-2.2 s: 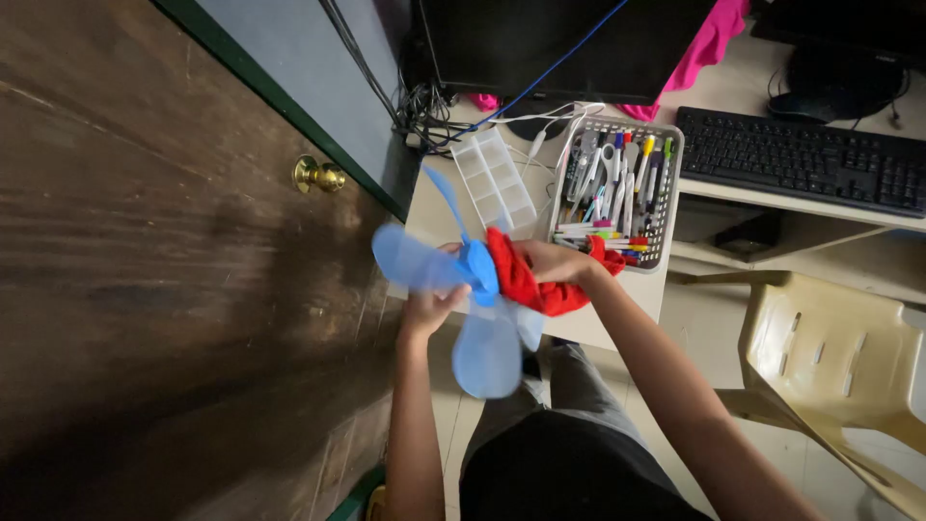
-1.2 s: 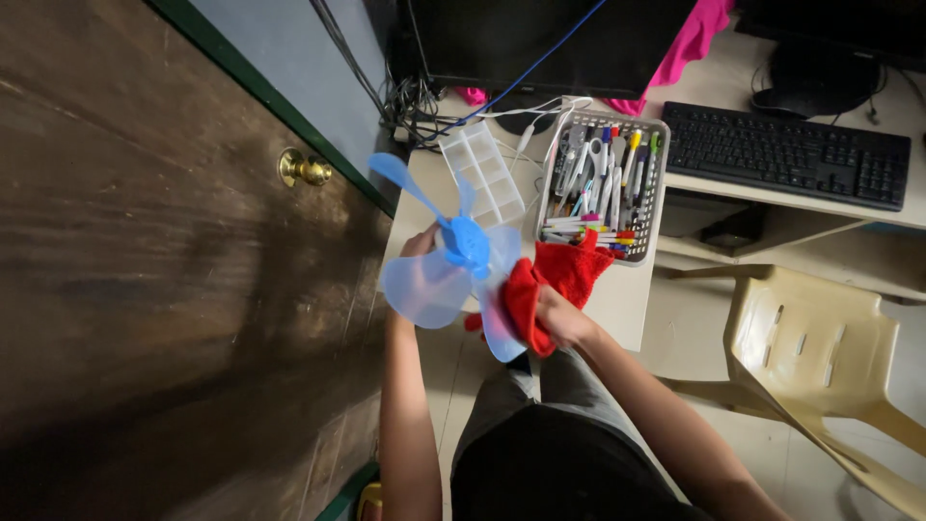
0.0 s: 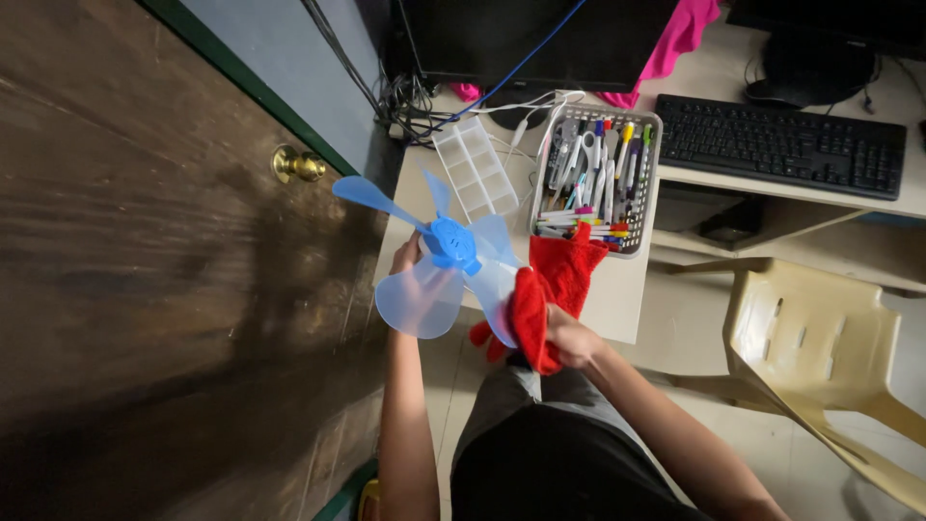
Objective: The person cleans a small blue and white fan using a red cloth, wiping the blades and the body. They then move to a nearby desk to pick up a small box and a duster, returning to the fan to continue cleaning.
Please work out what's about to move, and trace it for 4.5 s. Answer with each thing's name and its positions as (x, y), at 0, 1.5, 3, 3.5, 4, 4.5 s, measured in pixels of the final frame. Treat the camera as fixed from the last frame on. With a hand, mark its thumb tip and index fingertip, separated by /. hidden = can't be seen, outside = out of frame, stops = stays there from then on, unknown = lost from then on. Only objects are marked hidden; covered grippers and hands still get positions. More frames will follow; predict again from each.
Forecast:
small blue and white fan: (451, 253) (458, 255) (432, 252) (451, 249) (459, 232) (451, 227)
red cloth: (543, 300) (553, 289) (549, 252) (529, 256) (526, 256) (545, 277)
left hand: (458, 267)/(430, 228) (470, 274)/(431, 240) (439, 273)/(396, 237) (412, 252)/(420, 245) (450, 236)/(425, 209) (454, 239)/(417, 205)
right hand: (523, 338)/(498, 317) (534, 312)/(520, 290) (559, 234)/(541, 220) (508, 254)/(480, 234) (501, 252)/(487, 260) (534, 295)/(517, 293)

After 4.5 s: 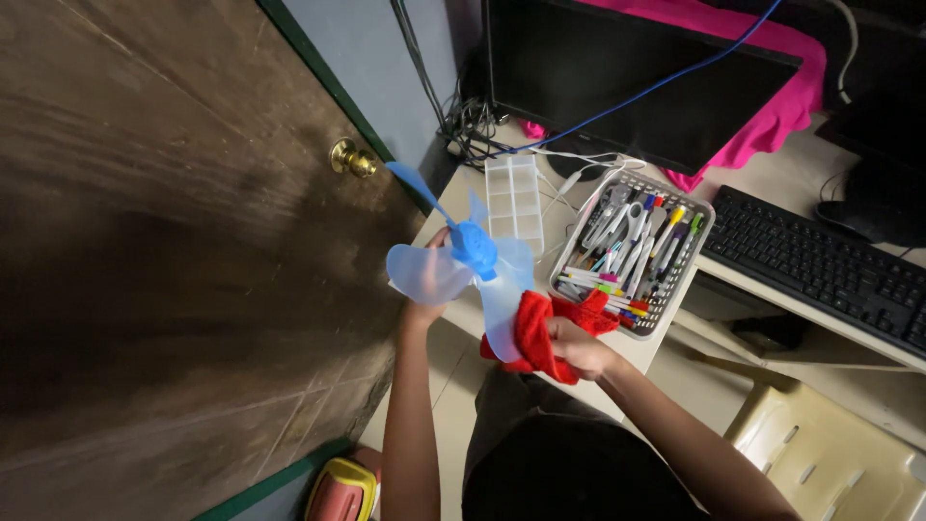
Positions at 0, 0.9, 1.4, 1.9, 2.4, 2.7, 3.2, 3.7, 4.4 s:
small blue and white fan: (472, 256) (473, 261) (472, 262) (467, 264) (497, 274) (500, 287) (483, 270) (475, 298) (467, 299)
red cloth: (547, 330) (543, 323) (548, 318) (551, 318) (550, 320) (555, 332) (554, 328) (572, 312) (555, 305)
left hand: (471, 268)/(446, 226) (483, 277)/(450, 235) (483, 277)/(447, 238) (475, 278)/(434, 243) (495, 290)/(476, 252) (490, 296)/(480, 262) (496, 287)/(458, 251) (483, 310)/(444, 288) (475, 311)/(429, 288)
right hand: (530, 344)/(516, 336) (533, 337)/(506, 328) (533, 308)/(525, 305) (540, 319)/(530, 305) (527, 300)/(504, 288) (532, 332)/(510, 310) (548, 343)/(531, 331) (549, 307)/(526, 314) (563, 291)/(545, 283)

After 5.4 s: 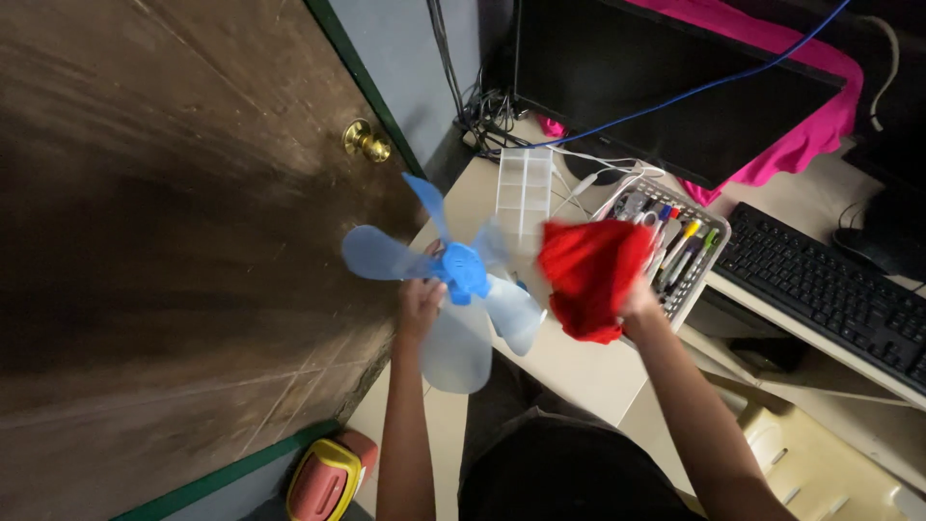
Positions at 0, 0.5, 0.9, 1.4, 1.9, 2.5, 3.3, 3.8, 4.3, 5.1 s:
small blue and white fan: (460, 276) (477, 271) (482, 275) (479, 262) (480, 270) (469, 275) (486, 302) (486, 288) (457, 293) (441, 295)
red cloth: (593, 275) (536, 306) (545, 316) (550, 328) (534, 313) (565, 326) (546, 310) (573, 305) (555, 317) (595, 277)
left hand: (441, 284)/(432, 252) (470, 281)/(462, 241) (484, 296)/(469, 243) (481, 279)/(456, 229) (481, 284)/(459, 238) (482, 293)/(440, 268) (506, 320)/(463, 301) (501, 309)/(457, 290) (465, 309)/(428, 280) (443, 317)/(412, 276)
right hand: (620, 239)/(590, 235) (515, 300)/(512, 278) (527, 310)/(518, 317) (543, 344)/(515, 318) (516, 312)/(498, 294) (548, 313)/(535, 309) (522, 308)/(516, 301) (546, 285)/(508, 287) (544, 295)/(540, 281) (590, 264)/(565, 254)

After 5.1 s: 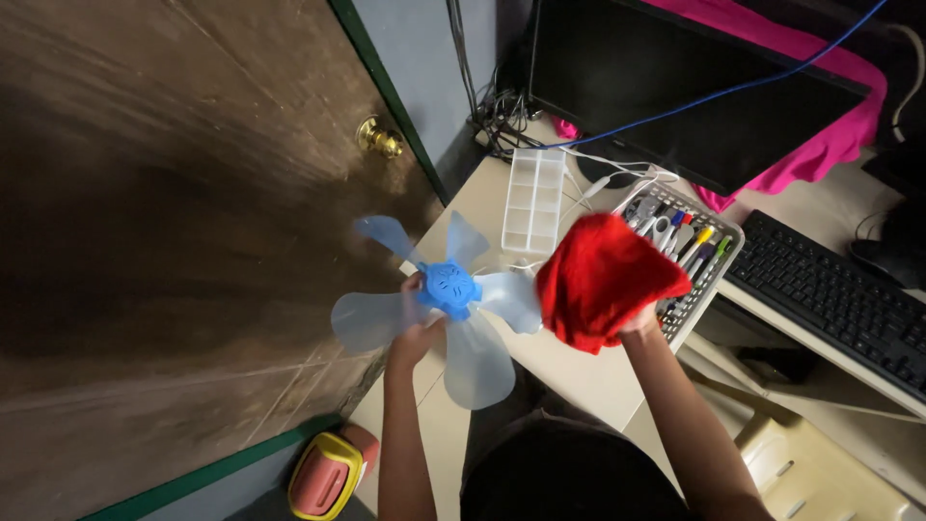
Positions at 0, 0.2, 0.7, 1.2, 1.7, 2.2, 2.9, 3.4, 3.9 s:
small blue and white fan: (447, 294) (463, 300) (474, 295) (464, 287) (472, 284) (478, 295) (474, 301) (479, 304) (462, 280)
red cloth: (603, 281) (574, 267) (537, 335) (546, 337) (539, 340) (535, 337) (571, 315) (572, 319) (601, 318)
left hand: (449, 316)/(419, 274) (456, 324)/(436, 271) (465, 321)/(459, 265) (459, 301)/(455, 260) (463, 284)/(461, 255) (478, 319)/(464, 265) (483, 315)/(448, 283) (493, 324)/(447, 290) (489, 292)/(437, 260)
right hand: (599, 267)/(574, 257) (556, 299)/(543, 288) (507, 321)/(505, 321) (534, 349)/(521, 339) (522, 336)/(514, 331) (521, 340)/(495, 327) (559, 303)/(542, 296) (561, 311)/(535, 313) (639, 303)/(599, 292)

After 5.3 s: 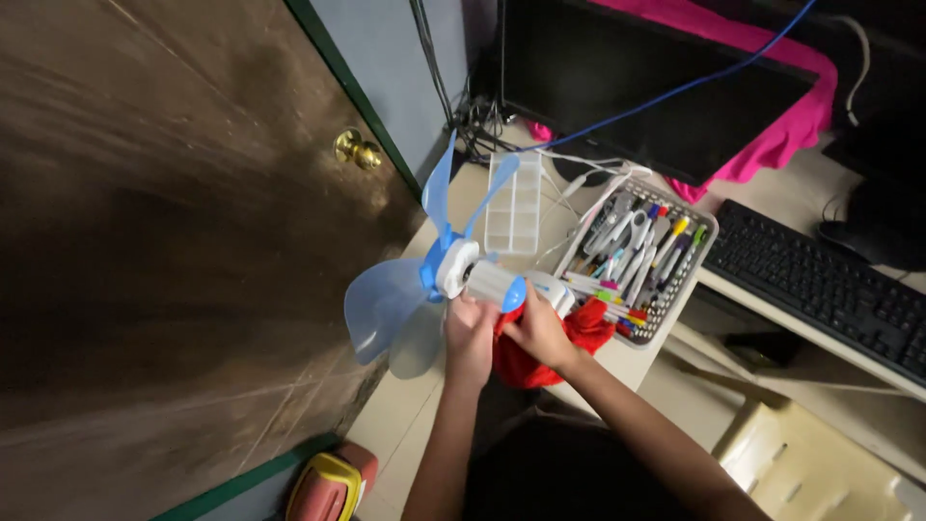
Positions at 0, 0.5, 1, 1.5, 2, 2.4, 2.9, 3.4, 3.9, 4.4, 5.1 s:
small blue and white fan: (463, 272) (466, 270) (451, 264) (417, 270) (438, 257) (454, 259) (475, 278) (491, 265) (453, 236) (414, 236) (412, 247)
red cloth: (547, 347) (537, 338) (528, 350) (536, 321) (557, 313) (538, 340) (532, 353) (530, 349) (540, 315) (605, 288) (522, 319)
left hand: (485, 294)/(481, 261) (503, 303)/(479, 264) (493, 300)/(496, 289) (469, 288)/(473, 284) (480, 286)/(473, 288) (485, 295)/(480, 295) (481, 311)/(482, 311) (503, 303)/(499, 306) (492, 255)/(492, 268) (475, 261)/(459, 239) (480, 266)/(459, 244)
right hand: (499, 319)/(510, 279) (506, 324)/(513, 278) (511, 340)/(491, 296) (553, 332)/(538, 310) (565, 297)/(547, 295) (504, 294)/(496, 288) (486, 299)/(476, 284) (513, 308)/(499, 296) (532, 330)/(522, 305) (649, 265)/(612, 251) (511, 351)/(497, 341)

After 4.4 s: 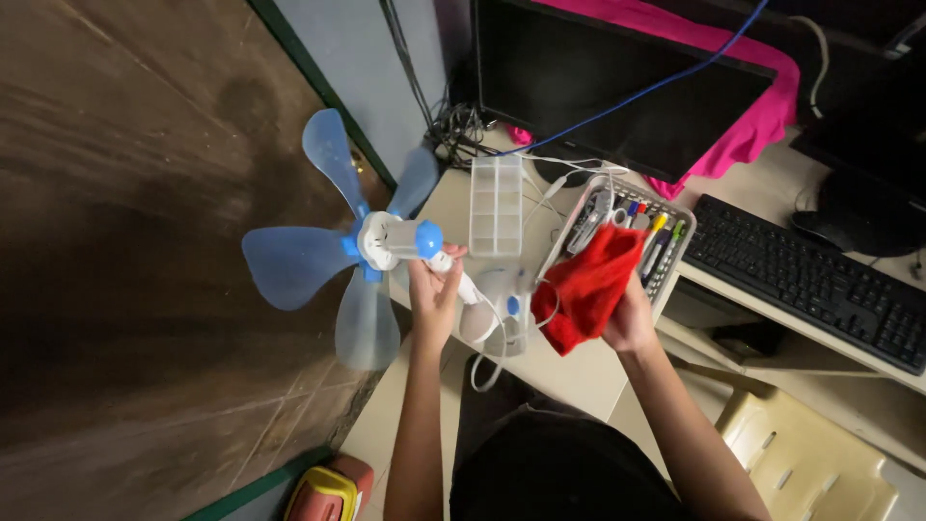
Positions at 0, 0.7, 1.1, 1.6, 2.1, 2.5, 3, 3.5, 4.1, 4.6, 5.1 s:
small blue and white fan: (398, 243) (397, 254) (367, 269) (356, 261) (357, 264) (340, 264) (375, 250) (360, 247) (360, 270) (353, 278) (375, 290)
red cloth: (589, 287) (508, 321) (534, 306) (522, 320) (558, 302) (530, 333) (510, 317) (513, 311) (538, 317) (508, 277) (510, 261)
left hand: (459, 265)/(442, 244) (465, 270)/(443, 249) (434, 259)/(392, 237) (415, 242)/(369, 228) (410, 241)/(378, 233) (388, 232)/(352, 230) (427, 230)/(397, 221) (415, 220)/(402, 223) (424, 241)/(411, 241) (428, 266)/(406, 263) (427, 288)/(411, 282)
right hand: (629, 262)/(593, 251) (500, 354)/(485, 344) (565, 305)/(556, 305) (519, 351)/(502, 325) (585, 268)/(568, 267) (539, 326)/(530, 329) (506, 351)/(496, 331) (506, 346)/(490, 329) (521, 300)/(513, 272) (518, 303)/(510, 288) (548, 252)/(521, 255)

